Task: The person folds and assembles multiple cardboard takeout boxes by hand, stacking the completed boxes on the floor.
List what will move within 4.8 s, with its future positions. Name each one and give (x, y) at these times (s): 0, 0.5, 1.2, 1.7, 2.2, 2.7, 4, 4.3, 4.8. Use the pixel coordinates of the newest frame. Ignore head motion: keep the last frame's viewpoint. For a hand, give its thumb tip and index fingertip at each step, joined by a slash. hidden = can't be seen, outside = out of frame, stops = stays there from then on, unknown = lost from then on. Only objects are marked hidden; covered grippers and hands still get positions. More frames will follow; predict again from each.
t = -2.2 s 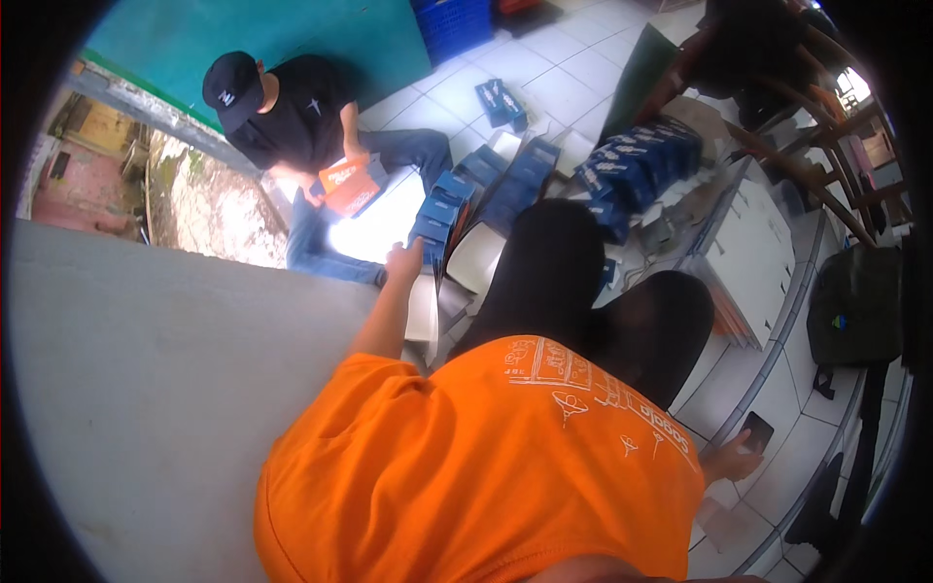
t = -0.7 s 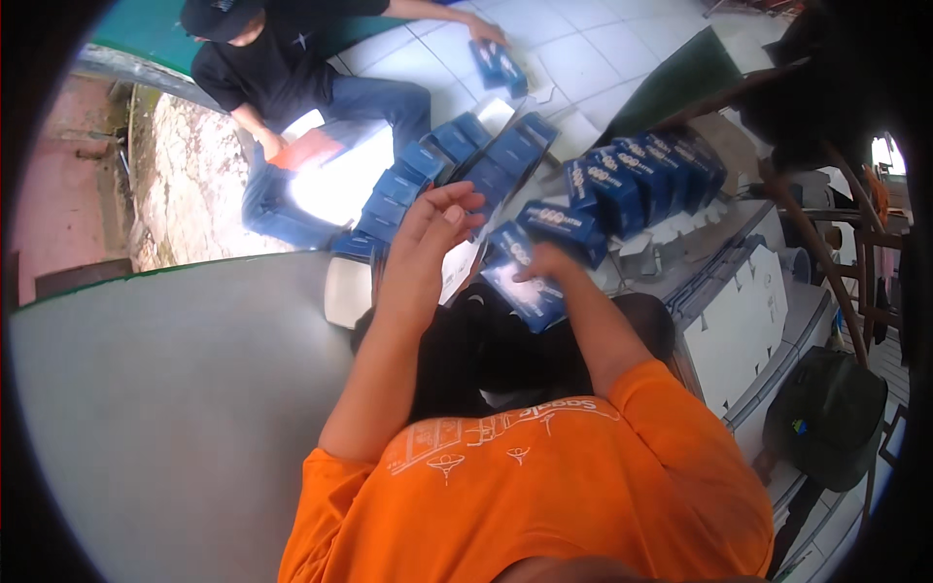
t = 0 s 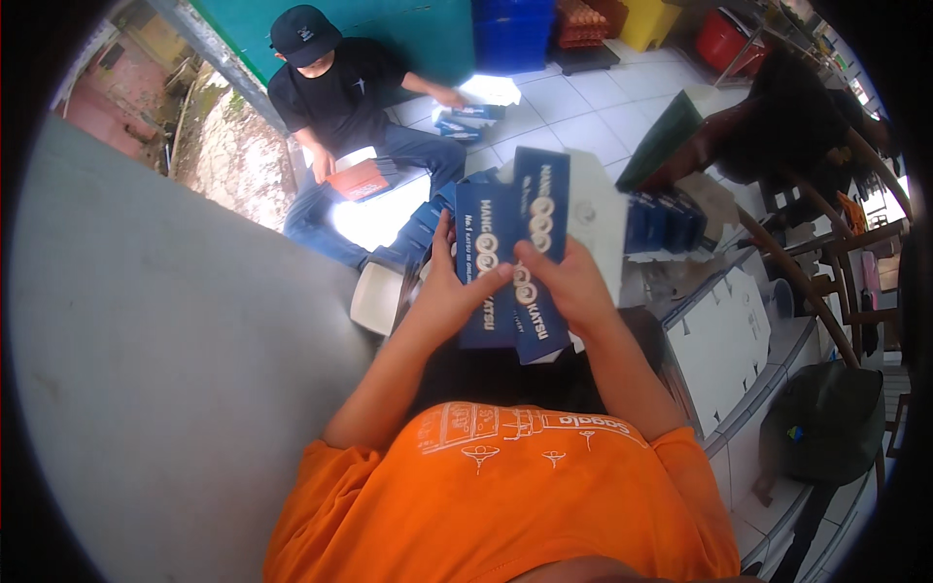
stack of nested blue takeout boxes: (528, 255) (524, 275) (516, 269) (507, 260) (513, 271) (508, 273) (501, 273) (502, 267) (499, 261)
left hand: (508, 267)/(455, 220) (499, 289)/(459, 216) (512, 329)/(443, 220) (490, 315)/(432, 212) (488, 336)/(432, 219) (486, 342)/(433, 217) (471, 329)/(422, 209) (476, 327)/(424, 208) (481, 317)/(424, 203)
right hand: (523, 246)/(517, 230) (535, 253)/(529, 234) (518, 240)/(512, 227) (497, 362)/(500, 292) (552, 306)/(530, 291) (534, 304)/(522, 291) (531, 344)/(524, 329) (540, 342)/(541, 336) (525, 344)/(516, 318)

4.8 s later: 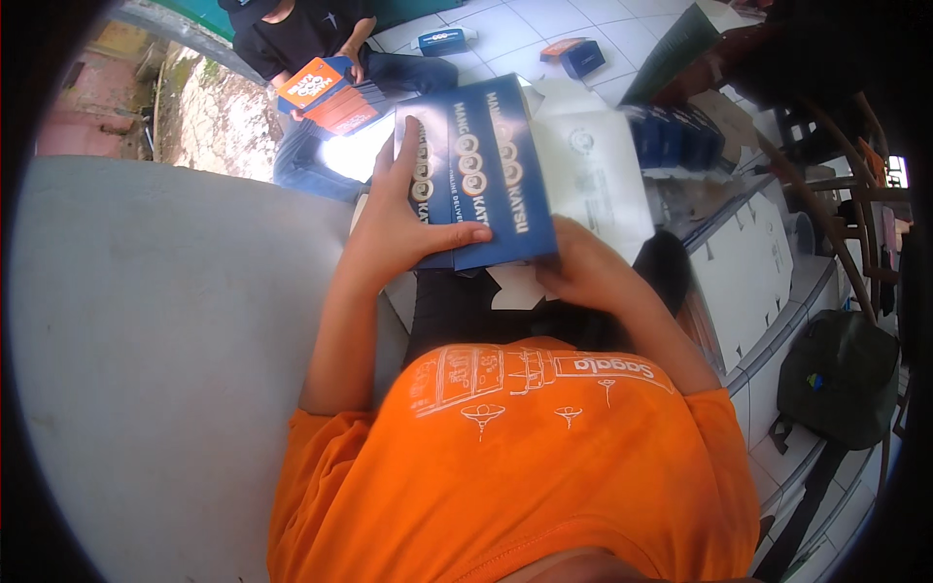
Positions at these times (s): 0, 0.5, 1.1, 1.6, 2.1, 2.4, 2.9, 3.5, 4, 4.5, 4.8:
stack of nested blue takeout boxes: (503, 178) (503, 169) (516, 151) (511, 160) (482, 244) (481, 249) (464, 234) (421, 234) stops
pair of nested blue takeout boxes: hidden hidden hidden (620, 133) (620, 133) (620, 133) (620, 133) (597, 148) (595, 152) (591, 154) (604, 133)
left hand: (486, 242)/(411, 120) (485, 271)/(428, 129) (478, 231)/(471, 159) (483, 249)/(467, 175) (445, 170)/(408, 159) (468, 188)/(435, 160) (405, 193)/(374, 165) (348, 196)/(328, 177) (343, 189)/(329, 175) (336, 187)/(325, 179) (341, 186)/(323, 184)
right hand: (537, 270)/(527, 241) (506, 255)/(506, 226) (503, 223)/(505, 197) (502, 249)/(484, 220) (518, 178)/(516, 150) (480, 172)/(465, 158) (538, 104)/(535, 86) (571, 148)/(588, 131) (566, 166)/(592, 148) (558, 160)/(565, 156) (578, 136)/(602, 123)

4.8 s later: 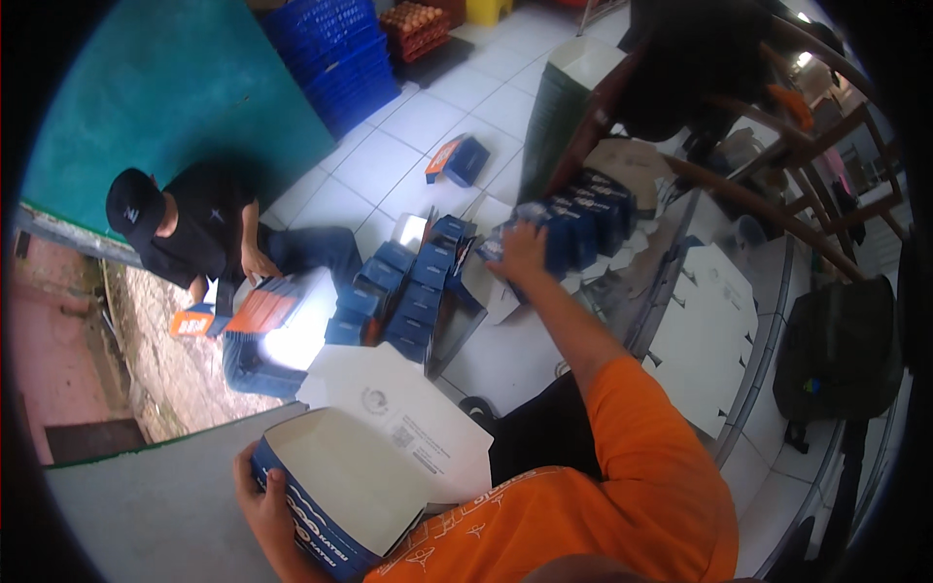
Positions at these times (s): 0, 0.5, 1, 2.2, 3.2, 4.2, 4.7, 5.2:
stack of nested blue takeout boxes: (362, 466) (365, 464) (373, 454) (371, 450) (349, 472) (342, 485) (338, 492) (333, 495)
pair of nested blue takeout boxes: (513, 245) (509, 260) (513, 266) (521, 314) (392, 406) (383, 420) (369, 427) (368, 443)
left hand: (276, 462)/(264, 446) (286, 456)/(268, 437) (292, 448)/(274, 427) (316, 423)/(288, 408) (320, 419)/(281, 395) unknown
right hand: (489, 262)/(508, 234) (498, 283)/(504, 254) (524, 294)/(530, 242) (514, 423)/(564, 361) (441, 495)/(406, 453) (427, 497)/(395, 487) (421, 504)/(389, 493) (416, 521)/(384, 503)

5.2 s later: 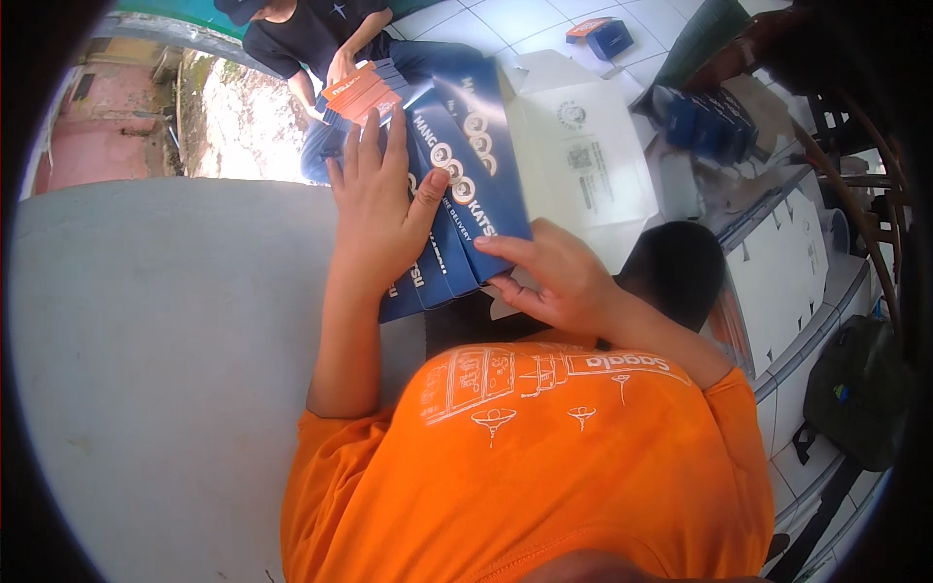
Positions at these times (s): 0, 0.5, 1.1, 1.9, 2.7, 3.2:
pair of nested blue takeout boxes: (499, 163) (496, 174) (500, 173) (494, 171) (510, 199) (516, 202)
left hand: (452, 167)/(392, 108) (470, 182)/(400, 113) unknown
right hand: (498, 286)/(484, 240) (496, 286)/(472, 243) (533, 260)/(523, 250) (528, 261)/(525, 248) (511, 111)/(492, 79) (498, 126)/(466, 108)

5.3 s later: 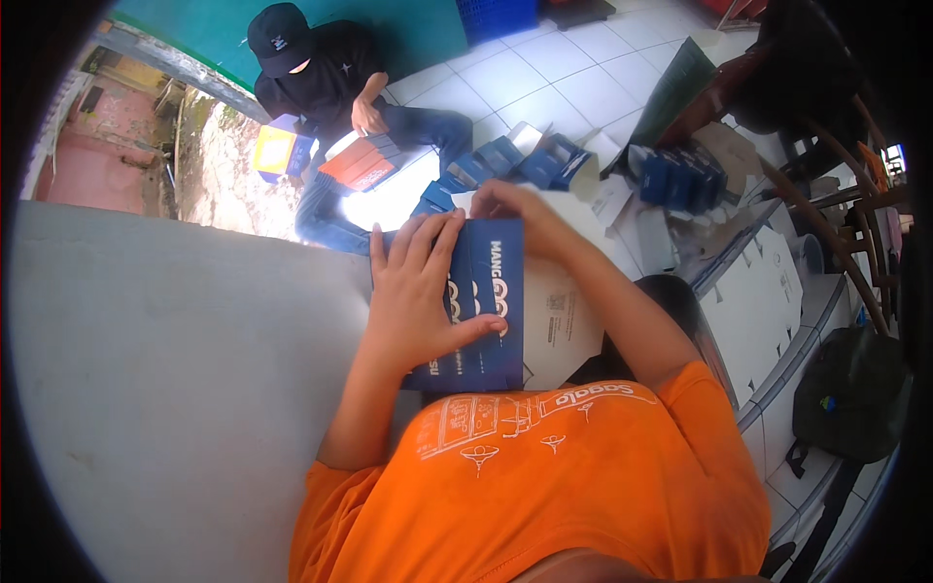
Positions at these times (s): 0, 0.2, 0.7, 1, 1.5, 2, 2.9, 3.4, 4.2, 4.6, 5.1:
stack of nested blue takeout boxes: (445, 313) (441, 311) (443, 309) (445, 309) (443, 312) (448, 313) (441, 306) (457, 287) (437, 299) stops
pair of nested blue takeout boxes: (507, 303) (505, 299) (504, 295) (509, 296) (500, 297) (500, 295) (469, 287) (484, 273) (469, 283) (469, 287) (463, 283)
blue takeout box: hidden hidden hidden hidden hidden hidden (549, 252) (618, 158) (517, 235) stops
left hand: (506, 320)/(453, 206) (501, 320)/(455, 211) (500, 312)/(453, 210) (501, 313)/(446, 208) (507, 314)/(448, 209) (487, 309)/(446, 213) (406, 308)/(345, 234) (458, 296)/(396, 218) (486, 292)/(422, 201) (485, 308)/(422, 200) (480, 307)/(423, 200)
right hand: (481, 228)/(478, 215) (473, 224)/(480, 215) (478, 223)/(477, 211) (499, 220)/(493, 210) (472, 225)/(473, 211) (482, 216)/(480, 182) (527, 224)/(538, 233) (619, 191)/(609, 164) (518, 277)/(504, 248) (522, 290)/(519, 239) (526, 339)/(506, 316)

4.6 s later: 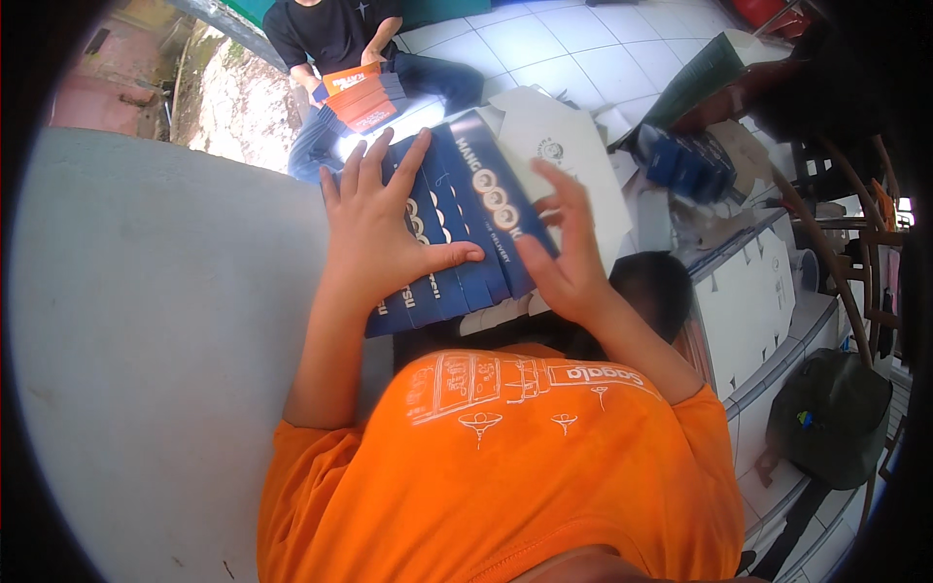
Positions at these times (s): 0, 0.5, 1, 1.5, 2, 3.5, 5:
stack of nested blue takeout boxes: (426, 240) (423, 237) (419, 240) (418, 236) (416, 236) (421, 244) (438, 218)
pair of nested blue takeout boxes: (464, 230) (457, 226) (454, 226) (450, 223) (446, 223) (449, 238) hidden
blue takeout box: (522, 192) (523, 188) (515, 189) (513, 186) (507, 189) (495, 217) (454, 205)
left hand: (477, 256)/(426, 135) (473, 253)/(426, 135) (469, 253)/(420, 134) (466, 249)/(412, 132) (464, 245)/(413, 132) (453, 267)/(403, 151) (415, 273)/(334, 170)
right hand: (520, 238)/(523, 186) (517, 293)/(500, 265) (508, 289)/(487, 241) (505, 284)/(475, 244) (506, 288)/(464, 246) (538, 161)/(554, 131) (573, 152)/(590, 151)

